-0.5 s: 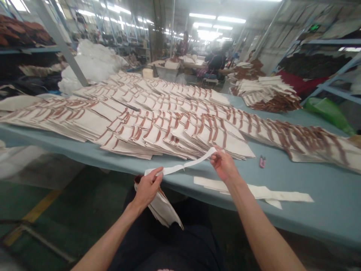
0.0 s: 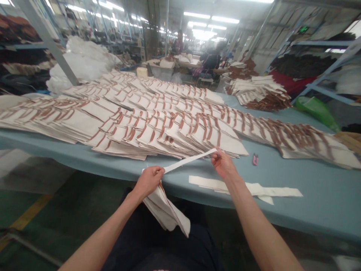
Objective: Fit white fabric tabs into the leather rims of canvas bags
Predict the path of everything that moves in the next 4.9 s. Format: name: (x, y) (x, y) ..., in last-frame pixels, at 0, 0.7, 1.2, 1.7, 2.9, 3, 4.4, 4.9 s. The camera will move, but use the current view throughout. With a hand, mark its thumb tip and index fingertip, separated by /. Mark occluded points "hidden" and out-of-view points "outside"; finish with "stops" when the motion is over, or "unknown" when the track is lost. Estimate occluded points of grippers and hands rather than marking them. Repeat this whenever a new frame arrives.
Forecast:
canvas bag with brown leather rim: (165, 208) (165, 208) (165, 208) (172, 242) (153, 232) (152, 233) (146, 255) (151, 238)
white fabric strip: (200, 156) (239, 150) (207, 157) (172, 201) (161, 211) (160, 222) (156, 231) (171, 214)
left hand: (165, 169)/(165, 176) (164, 165)/(165, 170) (174, 189)/(168, 200) (177, 203)/(183, 200) (173, 218)/(174, 228) (172, 217)/(175, 220) (139, 262)/outside (157, 231)/(153, 242)
right hand: (215, 147)/(216, 148) (243, 142)/(247, 145) (211, 151)/(207, 149) (194, 192)/(188, 191) (160, 214)/(153, 217) (161, 217)/(152, 219) (155, 230)/(155, 243) (170, 212)/(170, 222)

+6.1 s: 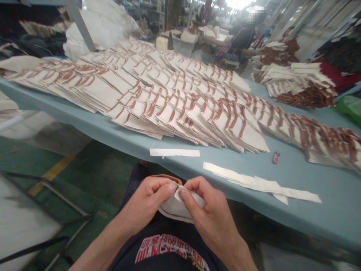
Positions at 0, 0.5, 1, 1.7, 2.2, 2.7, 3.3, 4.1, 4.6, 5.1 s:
canvas bag with brown leather rim: (174, 204) (174, 205) (169, 206) (173, 203) (173, 203) (173, 204) (172, 197) (172, 199) (172, 202) (172, 205)

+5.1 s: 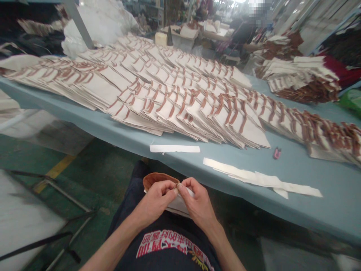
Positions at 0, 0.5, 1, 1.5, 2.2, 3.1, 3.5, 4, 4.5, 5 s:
left hand: (181, 189)/(178, 198) (182, 189)/(179, 198) (179, 192)/(179, 198) (179, 192)/(180, 197) (170, 200)/(178, 198) (177, 185)/(172, 199) (176, 187)/(171, 200) (180, 187)/(176, 198) stops

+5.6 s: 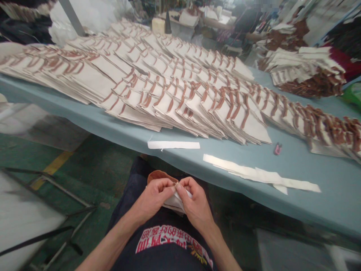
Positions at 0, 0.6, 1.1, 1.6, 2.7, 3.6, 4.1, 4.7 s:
left hand: (178, 187)/(173, 197) (177, 188)/(171, 197) (177, 189)/(170, 198) (179, 190)/(172, 202) (177, 194)/(178, 205) (177, 197)/(177, 201) (174, 185)/(175, 201) (174, 187)/(174, 198)
right hand: (176, 184)/(178, 192) (176, 185)/(178, 192) (176, 186)/(178, 193) (177, 187)/(179, 195) (182, 193)/(182, 199) (178, 191)/(180, 197) (180, 192)/(179, 196) (182, 191)/(178, 200)

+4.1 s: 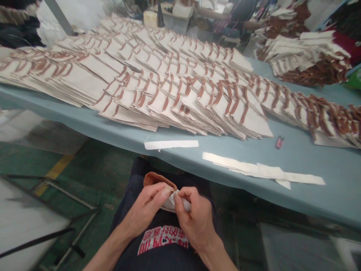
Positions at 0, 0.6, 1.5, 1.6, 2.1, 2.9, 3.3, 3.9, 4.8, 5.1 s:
left hand: (171, 188)/(174, 204) (172, 190)/(172, 201) (172, 188)/(168, 201) (172, 188)/(169, 200) (172, 189)/(170, 204) (168, 179)/(174, 199) (168, 181)/(173, 199) (175, 192)/(175, 196) (168, 191)/(172, 196) (169, 191)/(174, 195)
right hand: (179, 195)/(177, 199) (180, 194)/(177, 202) (177, 193)/(176, 197) (177, 192)/(176, 196) (177, 193)/(179, 200) (177, 191)/(179, 197) (177, 189)/(179, 195) (178, 188)/(180, 194) (173, 190)/(175, 198) (175, 190)/(177, 196)

